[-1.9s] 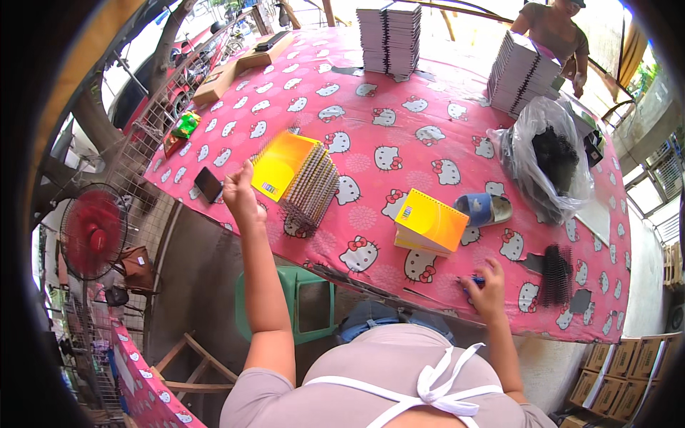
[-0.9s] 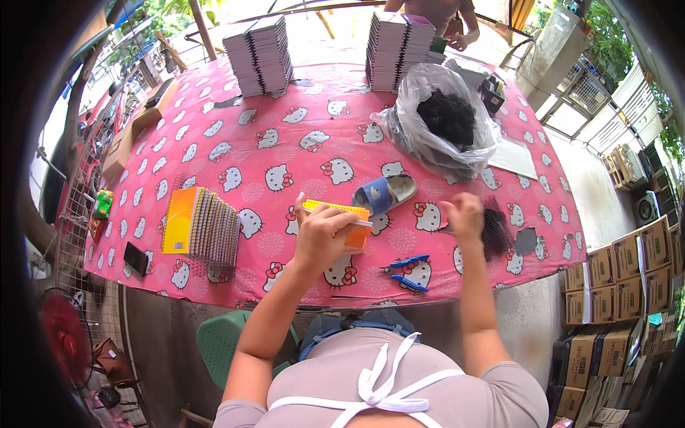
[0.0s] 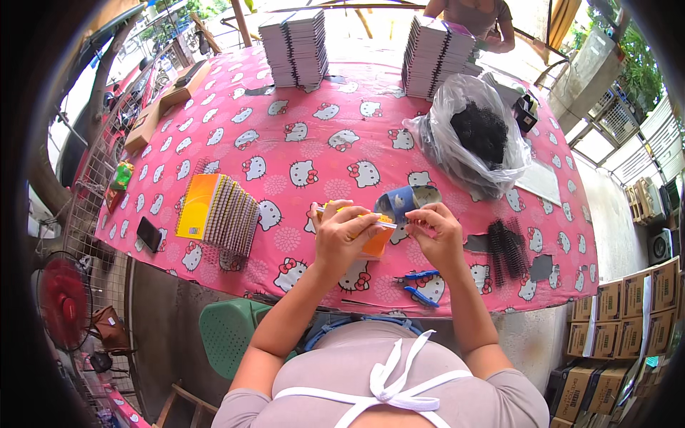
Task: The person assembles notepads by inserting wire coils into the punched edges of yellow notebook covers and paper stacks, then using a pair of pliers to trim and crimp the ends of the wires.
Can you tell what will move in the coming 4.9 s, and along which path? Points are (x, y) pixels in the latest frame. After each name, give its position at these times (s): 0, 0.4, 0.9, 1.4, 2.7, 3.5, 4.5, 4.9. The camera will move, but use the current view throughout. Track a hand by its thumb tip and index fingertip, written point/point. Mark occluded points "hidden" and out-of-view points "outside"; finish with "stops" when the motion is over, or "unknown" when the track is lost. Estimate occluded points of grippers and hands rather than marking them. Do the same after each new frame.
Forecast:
blue slide sandal: (407, 201) (407, 201) (407, 201) (407, 201) (393, 188) (423, 199) stops
yellow notebook: (354, 221) (355, 222) (354, 223) (357, 224) (364, 223) (358, 205) (249, 203) (196, 211)
black wire coil: (415, 223) (408, 226) (399, 225) (398, 223) (387, 216) (375, 205) (247, 198) hidden
left hand: (378, 229)/(375, 219) (375, 231)/(372, 217) (374, 233)/(371, 220) (378, 233)/(374, 220) (359, 214)/(348, 198) (365, 228)/(358, 220) (221, 213)/(205, 201) (217, 176)/(221, 158)
right hand: (409, 227)/(410, 212) (399, 225)/(400, 213) (391, 226)/(398, 219) (390, 223)/(396, 221) (412, 193)/(405, 175) (427, 261)/(437, 233) (409, 290)/(419, 273) (499, 239)/(515, 235)

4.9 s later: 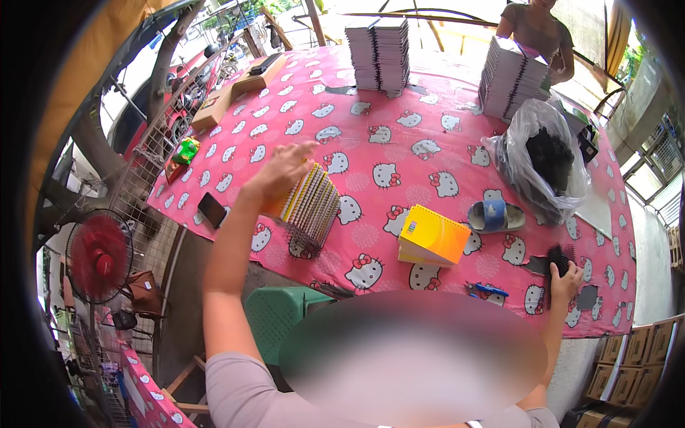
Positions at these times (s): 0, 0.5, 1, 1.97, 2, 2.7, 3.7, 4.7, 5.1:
blue-handled pliers: (484, 290) (484, 290) (484, 290) (484, 290) (484, 290) (484, 290) (484, 290) (474, 286) (454, 274)
blue slide sandal: (496, 216) (496, 216) (496, 216) (496, 216) (496, 216) (496, 216) (476, 198) (480, 204) (480, 204)
black wire coil: hidden (560, 265) (547, 262) (484, 228) (485, 228) (477, 226) (468, 223) (451, 227) (460, 235)
left hand: (310, 161)/(315, 144) (342, 169)/(339, 131) (456, 219)/(455, 216) (456, 224)/(458, 214) (456, 224)/(458, 212) (450, 227)/(452, 214) (445, 218)/(440, 192) (440, 241)/(441, 235) (444, 246)/(442, 243)
right hand: (557, 266)/(571, 264) (558, 273)/(563, 272) (543, 266)/(544, 253) (478, 232)/(479, 219) (477, 230)/(479, 213) (473, 223)/(474, 217) (490, 214)/(486, 199) (468, 294)/(477, 275) (461, 275)/(454, 269)

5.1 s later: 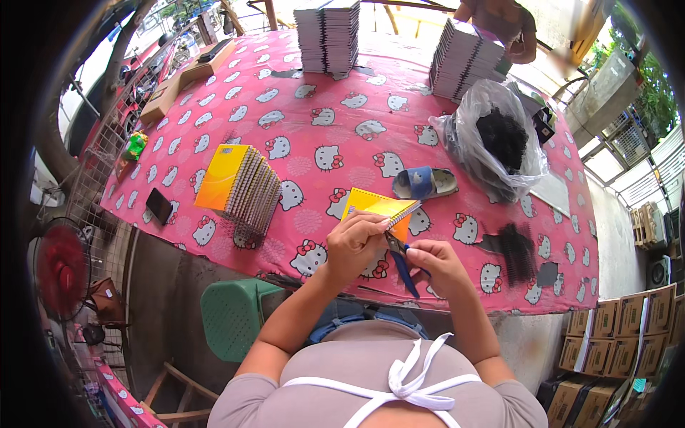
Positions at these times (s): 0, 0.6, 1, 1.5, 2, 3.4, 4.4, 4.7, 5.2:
blue-handled pliers: (399, 257) (445, 275) stops
blue slide sandal: (424, 183) (424, 183) (424, 183) (424, 183) (424, 183) (453, 182) (410, 190) stops
yellow notebook: (385, 213) (227, 172) stops
yellow notebook: (369, 214) (369, 214) (369, 214) (386, 204) (385, 203) (385, 210) (383, 212) stops
black wire coil: (402, 215) (209, 165) hidden hidden hidden hidden hidden hidden hidden
black wire coil: hidden hidden (486, 232) (444, 221) (434, 209) (426, 210) (409, 199) stops
left hand: (386, 228)/(383, 225) (195, 186)/(193, 194) (342, 169)/(339, 137) (391, 206)/(391, 201) (395, 202)/(395, 197) (397, 207)/(391, 192) (389, 199)/(377, 191) stops
right hand: (406, 257)/(400, 251) (479, 238)/(490, 233) (476, 233)/(477, 224) (433, 227)/(435, 215) (425, 215)/(422, 205) (445, 199)/(439, 187) (407, 197)/(403, 186) (402, 203)/(409, 191) (403, 205)/(408, 198)

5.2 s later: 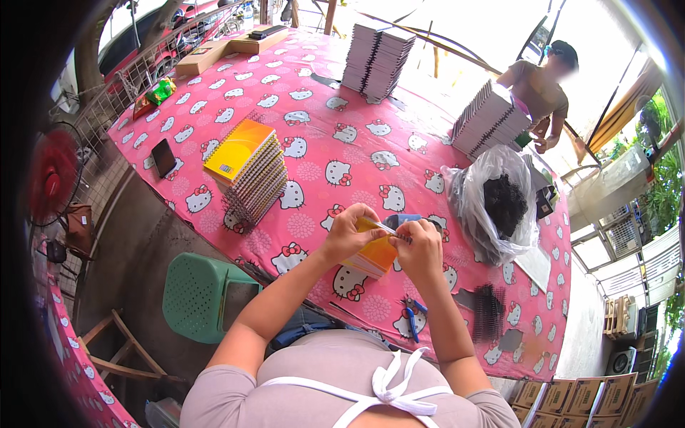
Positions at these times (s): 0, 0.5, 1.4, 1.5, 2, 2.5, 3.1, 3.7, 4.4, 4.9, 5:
blue-handled pliers: (412, 314) (412, 314) (412, 314) (412, 314) (412, 314) (386, 273) (385, 279) (404, 311) stops
blue slide sandal: (409, 223) (409, 223) (422, 214) (404, 208) (418, 229) stops
yellow notebook: (375, 239) (383, 242) (383, 240) (381, 242) (382, 216) (378, 230) (376, 234) (362, 230) (244, 152) (238, 150) (238, 150)
yellow notebook: hidden hidden hidden hidden (384, 249) (384, 249) (384, 249) (384, 249) (384, 249) (399, 248) (388, 239)
black wire coil: (399, 235) (400, 237) (403, 237) (400, 238) (400, 217) (390, 241) (388, 245) (377, 242) (262, 165) hidden hidden
left hand: (384, 231)/(375, 221) (381, 236)/(373, 221) (367, 221)/(369, 208) (363, 224)/(367, 208) (381, 232)/(380, 223) (378, 256)/(377, 247) (373, 259)/(376, 251) (365, 251)/(366, 240) (195, 151)/(210, 151) (312, 193)/(302, 164) (354, 213)/(346, 176)
right hand: (396, 238)/(402, 233) (432, 229)/(435, 217) (417, 227)/(414, 208) (414, 223)/(410, 203) (415, 301)/(432, 282) (382, 281)/(395, 262) (377, 283)/(387, 268) (374, 254)/(386, 221) (275, 128)/(287, 117) (411, 250)/(420, 251) (402, 245)/(411, 243)

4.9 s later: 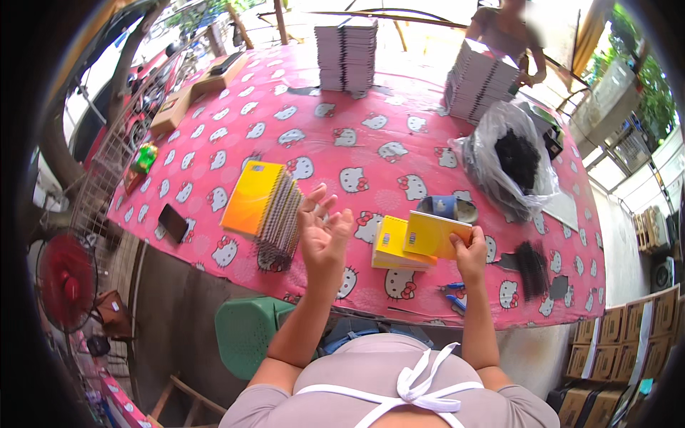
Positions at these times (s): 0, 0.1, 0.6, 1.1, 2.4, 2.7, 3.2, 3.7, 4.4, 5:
blue slide sandal: (447, 210) (447, 210) (447, 210) (447, 210) (447, 210) (447, 210) (449, 207) (485, 211) (427, 197) (457, 216)
yellow notebook: (438, 235) (426, 231) (411, 230) (408, 233) (408, 233) (408, 235) (416, 232) (421, 239) (416, 240) (423, 238)
black wire coil: hidden hidden (527, 258) (462, 241) (450, 237) (450, 239) (448, 236) (456, 238) (435, 228) (428, 222)
left hand: (347, 218)/(327, 192) (392, 222)/(373, 189) (424, 236)/(429, 231) (431, 240)/(428, 234) (426, 241)/(425, 230) (425, 242)/(425, 231) (429, 238)/(429, 226) (426, 235)/(424, 223) (393, 225)/(394, 212) (404, 231)/(402, 217)
right hand: (449, 234)/(458, 232) (441, 234)/(449, 229) (517, 265)/(526, 259) (450, 244)/(451, 231) (437, 243)/(442, 230) (437, 236)/(444, 232) (459, 227)/(462, 205) (470, 226)/(467, 212) (441, 211)/(433, 193) (449, 303)/(462, 275)

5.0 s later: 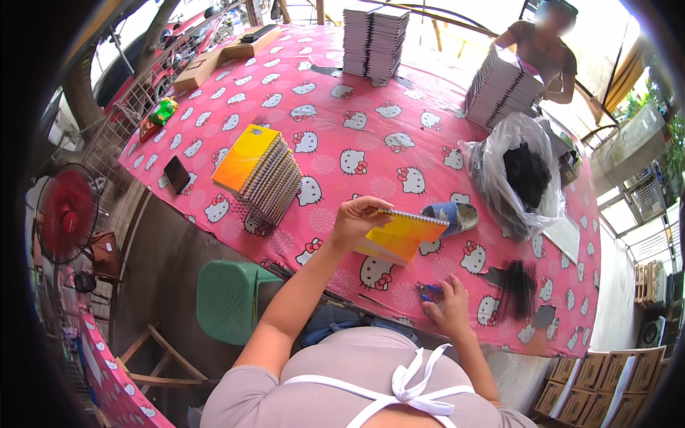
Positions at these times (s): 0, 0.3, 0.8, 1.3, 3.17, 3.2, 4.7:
blue-handled pliers: (430, 292) (429, 294) (413, 261) (390, 258) (436, 291) stops
yellow notebook: (407, 232) (408, 231) (389, 224) (383, 210) (243, 152) stops
yellow notebook: (401, 241) (401, 241) (401, 241) (401, 241) (398, 219) (399, 219) (391, 224)
black wire coil: (414, 216) (415, 218) (395, 215) (391, 215) hidden hidden hidden
black wire coil: hidden hidden hidden hidden (513, 276) (514, 276) (440, 236)
left hand: (388, 221)/(388, 206) (395, 223)/(396, 211) (382, 219)/(379, 213) (373, 233)/(374, 224) (409, 226)/(413, 222) (409, 225)/(413, 221) (414, 235)/(406, 222)
right hand: (424, 306)/(443, 280) (425, 307)/(442, 285) (407, 273)/(420, 249) (398, 267)/(392, 257) (498, 273)/(508, 273) (499, 274)/(508, 273) (424, 242)/(429, 233)

